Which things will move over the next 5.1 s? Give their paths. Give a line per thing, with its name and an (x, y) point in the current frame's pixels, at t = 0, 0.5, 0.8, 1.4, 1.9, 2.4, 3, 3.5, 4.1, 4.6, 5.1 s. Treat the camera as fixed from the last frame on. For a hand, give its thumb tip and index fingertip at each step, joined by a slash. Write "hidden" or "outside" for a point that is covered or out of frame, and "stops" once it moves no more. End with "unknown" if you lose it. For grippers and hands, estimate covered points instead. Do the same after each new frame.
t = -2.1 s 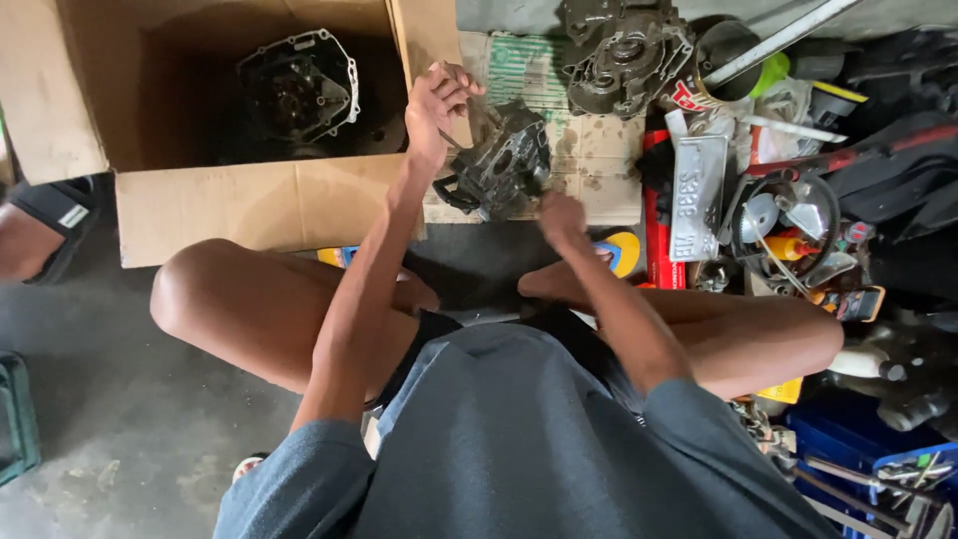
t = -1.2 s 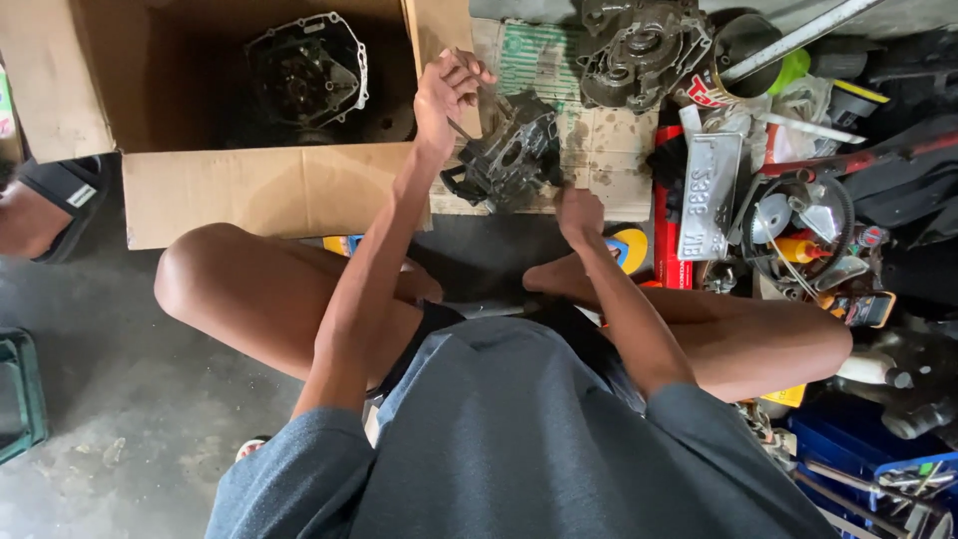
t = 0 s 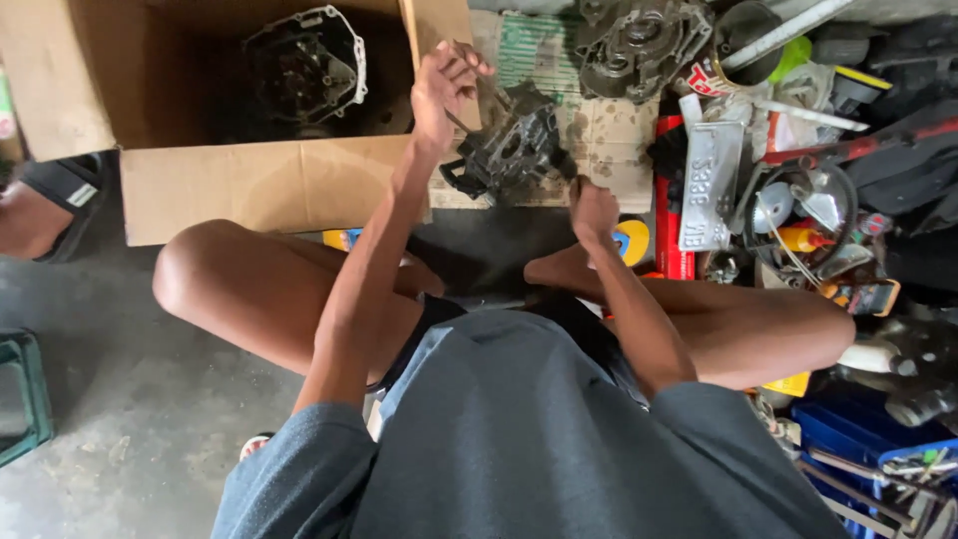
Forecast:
small dark-handled cleaning brush: (570, 174) (542, 187) (543, 184) (540, 169) (544, 168) (539, 166) (545, 162) (542, 165) (539, 162) (549, 170) (556, 193)
right hand: (575, 191)/(578, 190) (542, 196)/(549, 193) (557, 200)/(567, 217) (564, 188)/(571, 194) (562, 185)/(568, 188) (556, 180)/(560, 184) (560, 179)/(566, 185) (555, 174)/(558, 176) (556, 171)/(561, 173) (551, 186)/(557, 186) (549, 191)/(556, 199)

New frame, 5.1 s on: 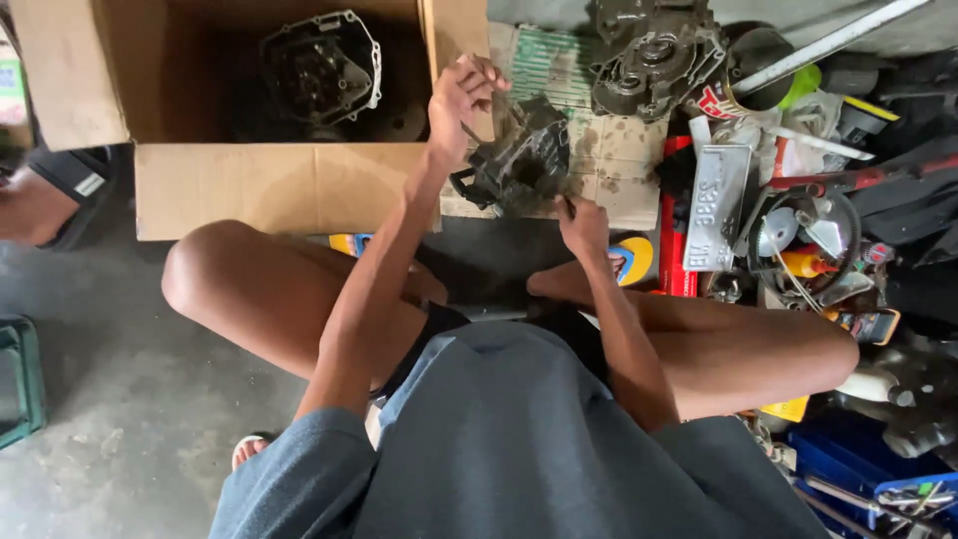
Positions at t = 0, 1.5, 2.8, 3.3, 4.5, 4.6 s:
small dark-handled cleaning brush: (563, 199) (579, 198) (534, 201) (576, 190) (562, 199) (562, 202)
right hand: (557, 198)/(563, 206) (579, 201)/(585, 207) (530, 208)/(536, 207) (574, 190)/(573, 195) (561, 207)/(566, 210) (565, 204)/(571, 212)

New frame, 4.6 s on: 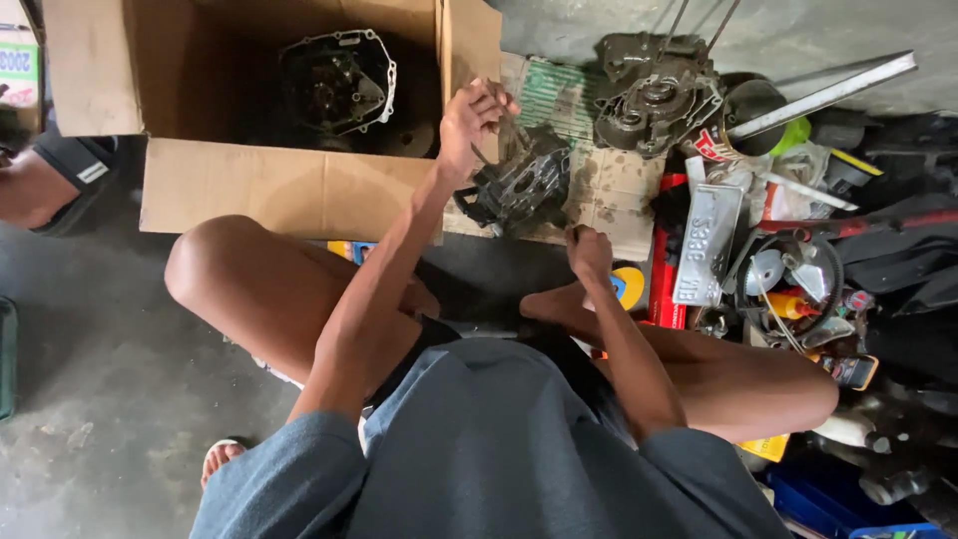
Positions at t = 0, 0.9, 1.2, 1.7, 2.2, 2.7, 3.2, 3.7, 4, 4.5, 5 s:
small dark-handled cleaning brush: (567, 225) (548, 224) (564, 220) (568, 211) (575, 198) (571, 208) (576, 209) (568, 188) (576, 194) (561, 230) (544, 232)
right hand: (571, 227)/(575, 235) (549, 234)/(555, 234) (567, 225)/(564, 235) (569, 208)/(568, 218) (573, 191)/(575, 198) (568, 205)/(569, 211) (576, 210)/(579, 222) (564, 191)/(575, 195) (570, 190)/(573, 192) (562, 233)/(574, 245) (548, 242)/(555, 251)

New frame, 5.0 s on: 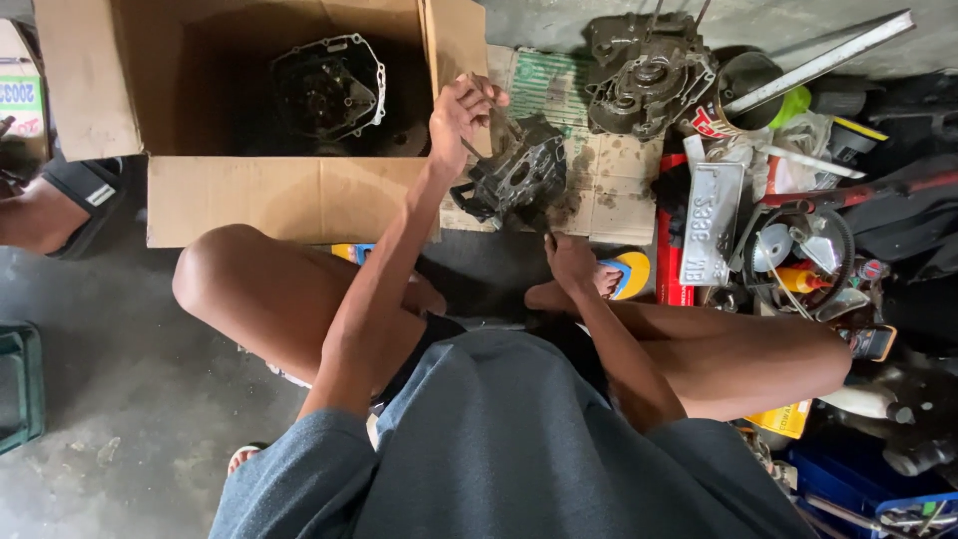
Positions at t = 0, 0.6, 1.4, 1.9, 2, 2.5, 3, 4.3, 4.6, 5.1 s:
small dark-handled cleaning brush: (543, 228) (542, 231) (536, 220) (548, 210) (536, 214) (559, 219) (522, 228) (560, 227) (545, 232) (570, 199)
right hand: (548, 238)/(556, 246) (545, 239)/(553, 245) (535, 228)/(543, 224) (539, 207)/(551, 205) (531, 217)/(541, 216) (559, 230)/(574, 241) (525, 234)/(533, 236) (561, 230)/(568, 245) (545, 238)/(552, 248) (567, 206)/(569, 207)

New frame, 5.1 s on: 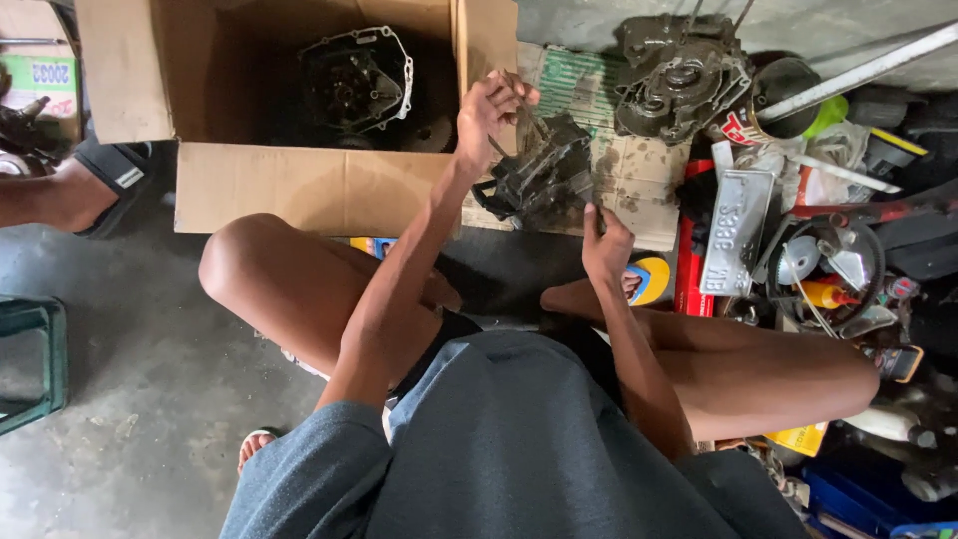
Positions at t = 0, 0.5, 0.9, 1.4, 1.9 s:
small dark-handled cleaning brush: (590, 202) (557, 216) (580, 208) (558, 213) (560, 212)
right hand: (586, 209)/(588, 210) (555, 222)/(562, 219) (576, 209)/(576, 214) (559, 215)/(563, 222) (559, 216)/(566, 224)

